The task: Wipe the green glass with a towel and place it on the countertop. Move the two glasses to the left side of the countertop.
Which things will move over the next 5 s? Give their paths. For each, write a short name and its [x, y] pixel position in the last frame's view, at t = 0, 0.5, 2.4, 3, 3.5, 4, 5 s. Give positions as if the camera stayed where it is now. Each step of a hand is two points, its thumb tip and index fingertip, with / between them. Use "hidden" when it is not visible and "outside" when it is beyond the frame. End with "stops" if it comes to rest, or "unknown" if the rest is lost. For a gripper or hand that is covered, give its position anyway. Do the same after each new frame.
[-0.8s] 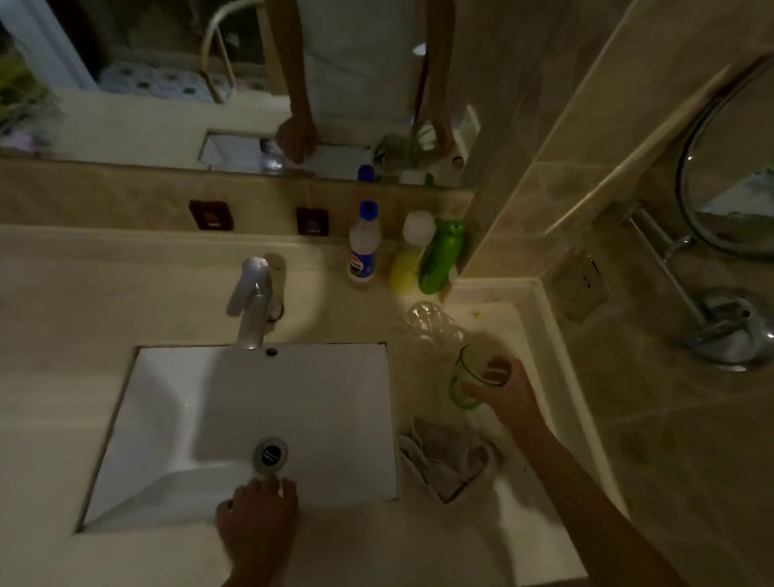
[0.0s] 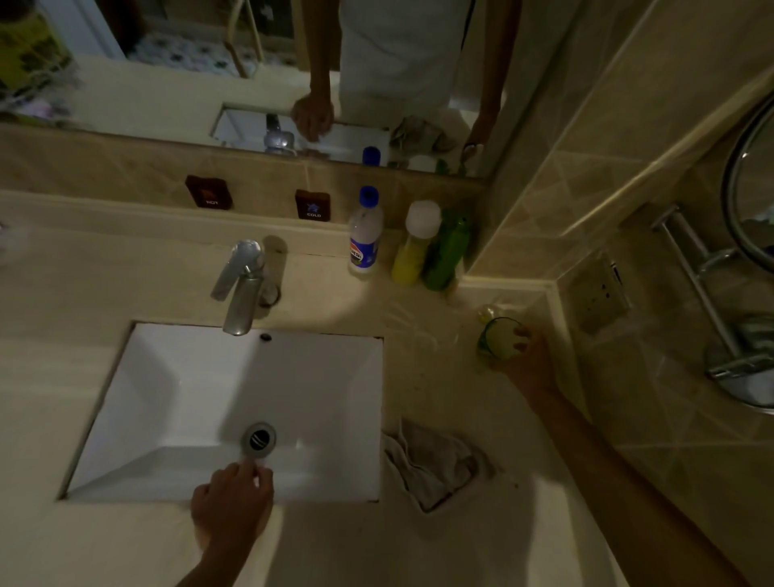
green glass: [499, 341] [498, 343] [510, 331] [442, 377] [177, 497] outside [32, 257]
clear glass: [438, 328] [438, 328] [424, 328] [328, 402] outside outside outside
left hand: [261, 482]/[255, 495] [261, 477]/[256, 492] [445, 354]/[417, 323] [361, 442]/[315, 388] outside outside outside
right hand: [481, 363]/[515, 332] [480, 365]/[514, 336] [501, 342]/[510, 320] [422, 421]/[444, 358] [140, 579]/[194, 448] outside outside/[64, 249]

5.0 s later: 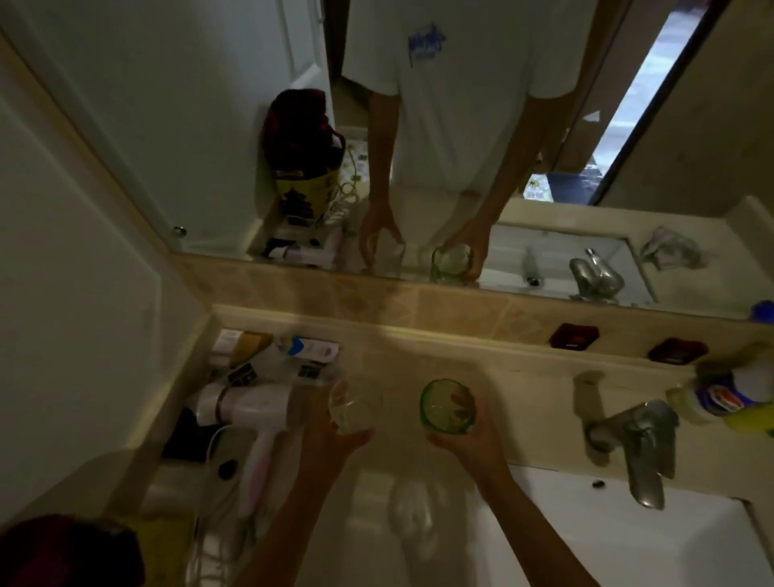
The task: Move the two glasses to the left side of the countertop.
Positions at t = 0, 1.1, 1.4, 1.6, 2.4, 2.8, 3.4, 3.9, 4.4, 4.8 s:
green glass: [446, 407] [432, 407] [429, 406] [428, 406] [436, 405] [437, 409] [435, 408] [441, 408] [442, 412] [489, 414]
clear glass: [354, 405] [353, 402] [354, 400] [358, 398] [364, 399] [368, 400] stops
left hand: [383, 430]/[345, 390] [371, 431]/[342, 387] [350, 434]/[346, 373] [351, 428]/[355, 372] [370, 416]/[361, 363] [360, 426]/[362, 366] [369, 430]/[366, 368] [391, 438]/[351, 377] [392, 432]/[359, 392] [389, 437]/[360, 395]
right hand: [421, 442]/[457, 395] [412, 442]/[442, 387] [432, 441]/[425, 373] [435, 438]/[421, 379] [433, 434]/[436, 375] [453, 446]/[426, 383] [446, 443]/[425, 377] [427, 446]/[457, 380] [418, 439]/[450, 406] [465, 439]/[496, 412]

